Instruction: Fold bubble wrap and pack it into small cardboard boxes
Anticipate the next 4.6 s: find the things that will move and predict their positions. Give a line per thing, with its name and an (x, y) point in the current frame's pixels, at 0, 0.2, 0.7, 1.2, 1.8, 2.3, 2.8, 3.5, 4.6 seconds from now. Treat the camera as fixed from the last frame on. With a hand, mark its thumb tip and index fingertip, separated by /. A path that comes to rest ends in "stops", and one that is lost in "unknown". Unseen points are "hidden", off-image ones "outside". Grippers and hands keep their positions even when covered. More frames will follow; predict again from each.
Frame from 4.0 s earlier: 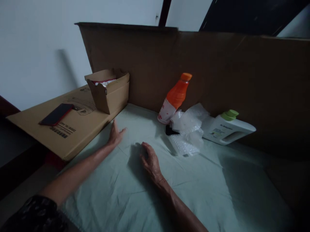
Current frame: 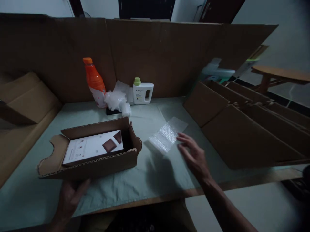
small cardboard box with white carton: hidden (92, 151) (119, 124) (118, 114) (119, 113) (119, 113) (121, 109) stops
bubble wrap sheet: (167, 135) (168, 134) (168, 134) (168, 134) (139, 160) (139, 164) (139, 164) (131, 169) (129, 162)
right hand: (178, 146)/(175, 138) (139, 164)/(138, 144) (137, 135)/(137, 124) (141, 128)/(141, 118) (133, 193)/(131, 180) (142, 138)/(143, 127) (141, 123)/(142, 118) (128, 133)/(127, 133) (139, 192)/(133, 192)

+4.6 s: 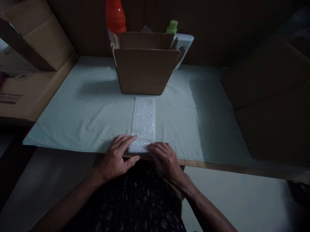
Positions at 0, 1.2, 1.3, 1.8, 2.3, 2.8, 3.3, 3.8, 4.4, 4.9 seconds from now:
bubble wrap sheet: (144, 126) (143, 131) (143, 132) (143, 134) (144, 127) (140, 138) (141, 137) (151, 123) (181, 38) (174, 44)
left hand: (136, 150)/(138, 136) (135, 146)/(138, 135) (134, 144)/(138, 133) (135, 143)/(139, 130) (133, 131)/(128, 121) (136, 137)/(130, 123) (135, 133)/(131, 122) (142, 118)/(140, 110) (147, 107)/(150, 100) (147, 108)/(151, 103)
right hand: (150, 151)/(145, 150) (148, 147)/(145, 140) (148, 149)/(145, 141) (149, 146)/(148, 137) (149, 134)/(148, 126) (145, 145)/(146, 131) (145, 145)/(146, 134) (163, 120)/(162, 114) (192, 28)/(193, 28) (167, 53)/(169, 54)

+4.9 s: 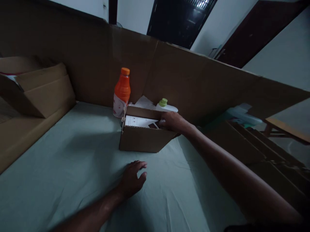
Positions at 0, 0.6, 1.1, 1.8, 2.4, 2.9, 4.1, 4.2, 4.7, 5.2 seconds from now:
small cardboard box with white carton: (145, 131) (145, 131) (169, 140) (115, 156) outside hidden (24, 122) stops
bubble wrap sheet: (169, 123) (163, 125) (151, 131) (132, 140) hidden hidden hidden hidden hidden hidden
small cardboard box with red packets: (269, 190) (269, 190) hidden hidden hidden hidden (308, 225) (309, 226) (184, 210) (171, 193)
left hand: (144, 173)/(147, 166) (128, 158)/(127, 149) (145, 159)/(139, 139) (80, 209)/(75, 155) outside unknown
right hand: (162, 123)/(162, 122) (189, 132)/(186, 127) (176, 150)/(178, 143) (133, 166)/(136, 157) (34, 163)/(32, 136) (79, 177)/(70, 171) (296, 218)/(307, 228) (288, 222)/(293, 230) outside (190, 223)/(187, 211)

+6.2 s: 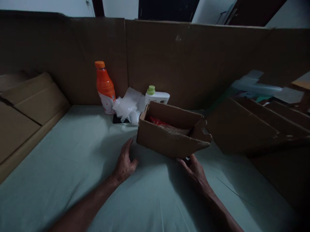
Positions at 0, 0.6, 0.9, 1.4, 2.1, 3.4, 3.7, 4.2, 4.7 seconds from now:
small cardboard box with red packets: (170, 132) (139, 137) (124, 139) (126, 139) (119, 139) (139, 124) stops
bubble wrap sheet: (135, 97) (135, 97) (135, 97) (150, 78) (182, 129) (181, 130) (176, 127) (179, 126) (192, 151)
left hand: (136, 156)/(132, 138) (118, 159)/(113, 144) (105, 159)/(102, 147) (102, 160)/(102, 151) (102, 159)/(99, 152) (114, 163)/(109, 151) (106, 196)/(109, 183) (120, 203)/(124, 191) (132, 199)/(137, 181)
right hand: (178, 157)/(180, 153) (159, 163)/(157, 156) (157, 126)/(152, 124) (150, 82)/(147, 88) (205, 148)/(202, 141) (169, 135)/(167, 126) (172, 123)/(174, 121) (178, 126)/(180, 123) (190, 153)/(186, 147)

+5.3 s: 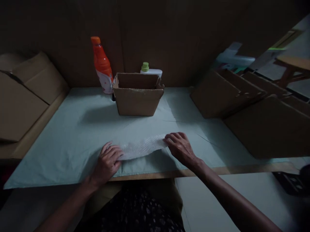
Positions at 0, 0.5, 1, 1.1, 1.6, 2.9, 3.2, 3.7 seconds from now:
bubble wrap sheet: (143, 147) (138, 149) (140, 145) (141, 145) (139, 144) (139, 151) (137, 151) (136, 149)
left hand: (116, 157)/(124, 156) (129, 172)/(137, 165) (133, 162)/(137, 155) (132, 160)/(137, 152) (135, 165)/(139, 156) (133, 162)/(139, 156) (134, 159)/(136, 151) (132, 153)/(130, 145)
right hand: (167, 139)/(162, 140) (162, 144)/(154, 136) (149, 162)/(145, 153) (150, 161)/(149, 152) (149, 166)/(142, 162) (151, 162)/(146, 158) (148, 156)/(145, 152) (144, 159)/(140, 156)

